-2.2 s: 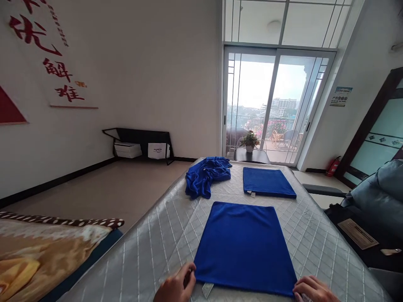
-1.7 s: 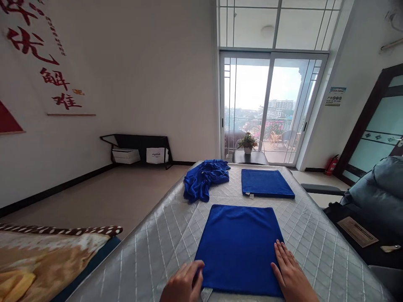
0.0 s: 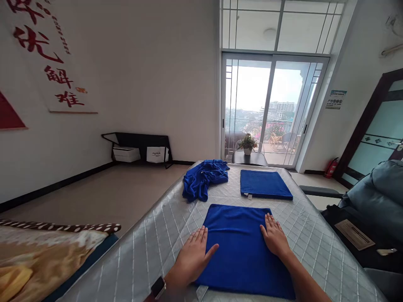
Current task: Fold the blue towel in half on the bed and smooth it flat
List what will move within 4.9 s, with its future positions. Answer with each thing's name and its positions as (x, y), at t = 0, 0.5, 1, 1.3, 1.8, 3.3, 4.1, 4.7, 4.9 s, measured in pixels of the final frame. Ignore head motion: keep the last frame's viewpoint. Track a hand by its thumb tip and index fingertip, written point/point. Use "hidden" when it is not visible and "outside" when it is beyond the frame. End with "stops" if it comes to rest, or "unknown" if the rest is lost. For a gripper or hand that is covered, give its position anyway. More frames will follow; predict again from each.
left hand: (218, 248)/(211, 230) (264, 234)/(260, 220) (218, 221)/(211, 210) (218, 221)/(211, 210) (216, 222)/(211, 211) (220, 212)/(214, 204) stops

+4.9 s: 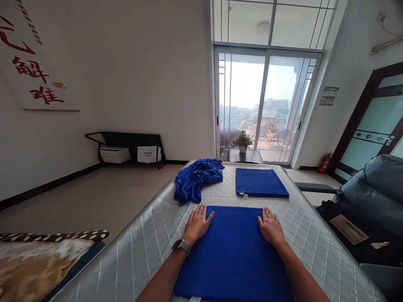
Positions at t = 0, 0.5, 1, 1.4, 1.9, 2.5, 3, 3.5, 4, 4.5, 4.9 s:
left hand: (213, 214)/(206, 205) (213, 215)/(206, 206) (259, 222)/(256, 212) (251, 219)/(246, 208) (215, 215)/(209, 206) (215, 215)/(208, 205) (215, 216)/(209, 206) (235, 213)/(225, 205) (258, 220)/(252, 210) (221, 215)/(214, 206) (219, 215)/(212, 206)

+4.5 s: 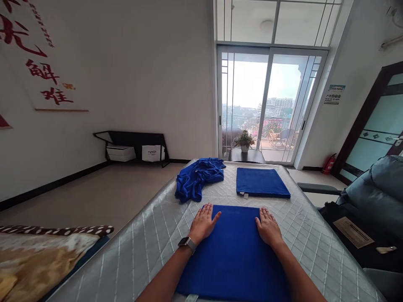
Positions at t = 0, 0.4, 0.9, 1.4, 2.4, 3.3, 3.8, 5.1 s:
left hand: (220, 214)/(214, 205) (219, 214)/(212, 205) (218, 214)/(212, 204) (218, 213)/(210, 204) (225, 221)/(218, 209) (216, 217)/(207, 209) (266, 223)/(263, 212) (218, 215)/(212, 205)

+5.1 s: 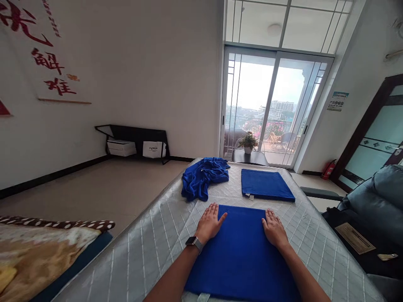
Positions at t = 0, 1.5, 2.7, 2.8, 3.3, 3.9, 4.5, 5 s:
left hand: (226, 215)/(218, 205) (274, 240)/(267, 224) (224, 224)/(215, 212) (224, 224)/(215, 212) (224, 226)/(215, 212) (261, 248)/(257, 228) (229, 241)/(222, 224) (223, 241)/(215, 224)
right hand: (263, 221)/(266, 211) (266, 234)/(266, 220) unknown

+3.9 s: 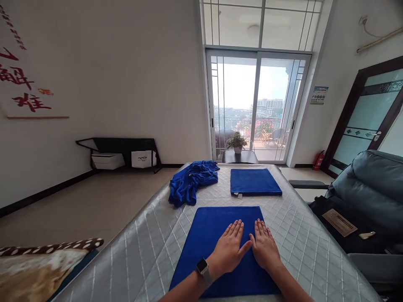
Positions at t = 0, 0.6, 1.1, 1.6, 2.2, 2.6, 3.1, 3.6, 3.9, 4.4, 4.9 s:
left hand: (246, 242)/(243, 224) (216, 241)/(210, 225) (209, 242)/(202, 226) (208, 242)/(203, 226) (256, 270)/(255, 241) (230, 266)/(229, 240) (196, 274)/(193, 246) (197, 274)/(194, 246) (197, 267)/(193, 244) (259, 236)/(254, 220) (213, 221)/(204, 211)
right hand: (252, 237)/(255, 224) (251, 236)/(256, 223) (252, 236)/(256, 222) (253, 256)/(259, 238) (255, 258)/(257, 240) (255, 256)/(259, 238) (255, 256)/(259, 237) (253, 232)/(257, 220) (251, 227)/(256, 216) (253, 230)/(254, 218) unknown

